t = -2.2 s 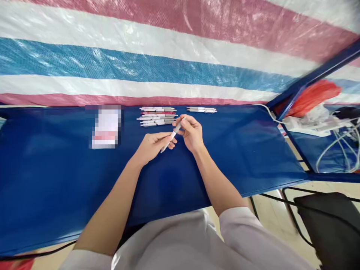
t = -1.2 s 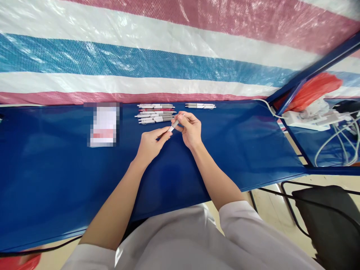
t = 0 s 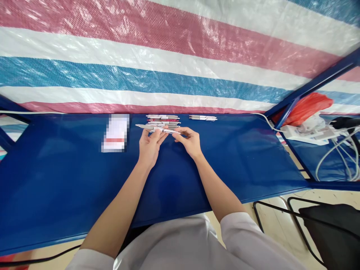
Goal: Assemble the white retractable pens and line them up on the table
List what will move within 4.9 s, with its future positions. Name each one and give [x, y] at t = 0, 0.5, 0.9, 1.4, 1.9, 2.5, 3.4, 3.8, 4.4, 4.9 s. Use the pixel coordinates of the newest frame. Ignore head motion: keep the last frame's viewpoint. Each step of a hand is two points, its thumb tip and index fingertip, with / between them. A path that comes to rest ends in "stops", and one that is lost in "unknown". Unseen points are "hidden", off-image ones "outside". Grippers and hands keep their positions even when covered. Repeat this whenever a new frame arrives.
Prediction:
white retractable pen with grey grip: [159, 129] [168, 129] [196, 129] [193, 132] [189, 132] stops
left hand: [159, 128]/[159, 126] [162, 129]/[167, 131] [176, 145]/[176, 136] [172, 148]/[172, 137] [172, 149]/[171, 138] unknown
right hand: [174, 135]/[175, 131] [188, 123]/[185, 124] [214, 121]/[208, 121] [212, 127]/[205, 132] [209, 126]/[205, 133] [209, 127]/[207, 133] [210, 127]/[206, 134] [211, 127]/[207, 134] [209, 127]/[206, 134] [208, 128]/[206, 135]

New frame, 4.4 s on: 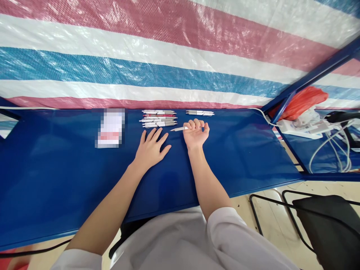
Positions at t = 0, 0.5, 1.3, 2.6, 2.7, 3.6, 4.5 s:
white retractable pen with grey grip: [186, 128] [186, 128] [186, 130] [190, 130] [191, 129] [198, 118] [198, 115]
left hand: [169, 145]/[168, 134] [169, 146]/[168, 134] [166, 139]/[167, 131] [175, 136]/[176, 136] [176, 136]/[177, 135] [173, 141]/[173, 133] [173, 141]/[173, 133]
right hand: [205, 122]/[203, 128] [204, 123]/[202, 129] [210, 122]/[201, 129] [181, 138]/[174, 135] [183, 138]/[176, 136] [200, 119]/[194, 118] [198, 115]/[193, 117]

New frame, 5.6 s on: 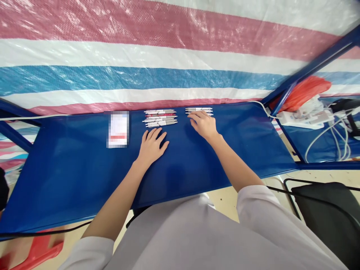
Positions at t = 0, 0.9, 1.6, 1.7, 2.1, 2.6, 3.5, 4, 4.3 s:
white retractable pen barrel: [157, 124] [157, 124] [157, 124] [157, 124] [161, 125] [162, 127] [172, 142] [173, 138] [171, 137]
grey pen grip with tip: [172, 122] [172, 122] [172, 122] [172, 122] [172, 123] [173, 125] [180, 129] [178, 124] [176, 123]
left hand: [167, 141]/[167, 134] [163, 145]/[162, 135] [163, 129]/[167, 125] [163, 129]/[167, 126] [164, 128]/[166, 125] [165, 127]/[168, 127] [177, 139]/[177, 138] [177, 134]/[178, 133] [174, 133]/[176, 133]
right hand: [193, 119]/[187, 117] [174, 141]/[173, 133] [175, 138]/[173, 132] [176, 138]/[173, 132] [175, 138]/[173, 132] [176, 137]/[173, 132] [183, 125]/[184, 124] [179, 117]/[180, 116] [176, 117]/[178, 116]

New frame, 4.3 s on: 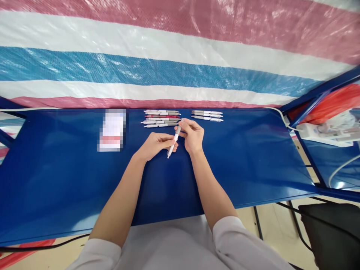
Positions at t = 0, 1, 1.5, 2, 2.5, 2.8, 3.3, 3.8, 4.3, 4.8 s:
white retractable pen barrel: [173, 146] [172, 147] [171, 143] [171, 142] [170, 139] [171, 138] [170, 142] [170, 147] [170, 144] [169, 143]

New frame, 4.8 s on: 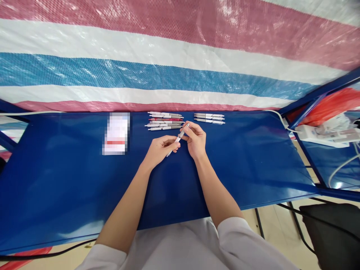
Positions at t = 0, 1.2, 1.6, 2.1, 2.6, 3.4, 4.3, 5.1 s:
grey pen grip with tip: [184, 130] [184, 130] [183, 131] [184, 132] [183, 129] [183, 129] [185, 125] [193, 115]
right hand: [184, 128]/[186, 124] [186, 128]/[187, 123] [186, 128]/[186, 122] [184, 128]/[186, 124] [187, 126]/[185, 121] [185, 127]/[185, 122] [188, 122]/[188, 118] [197, 109]/[195, 104]

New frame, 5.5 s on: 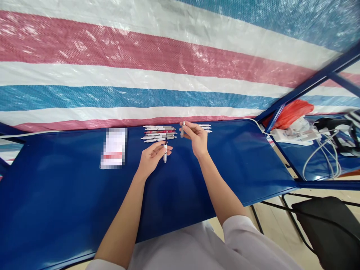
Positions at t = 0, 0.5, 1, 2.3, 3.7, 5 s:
grey pen grip with tip: [183, 130] [173, 138] [169, 139] [172, 142] stops
thin dark ink refill: [166, 140] [160, 138] [160, 138] [172, 148] [178, 146] [177, 151]
left hand: [168, 148]/[167, 143] [161, 146]/[160, 140] [162, 146]/[161, 140] [171, 156]/[170, 149] [171, 159]/[170, 154] [161, 150]/[161, 145]
right hand: [184, 127]/[184, 123] [175, 142]/[170, 141] [172, 142]/[167, 143] [178, 145]/[176, 139] [187, 137]/[185, 133] [182, 142]/[180, 139]

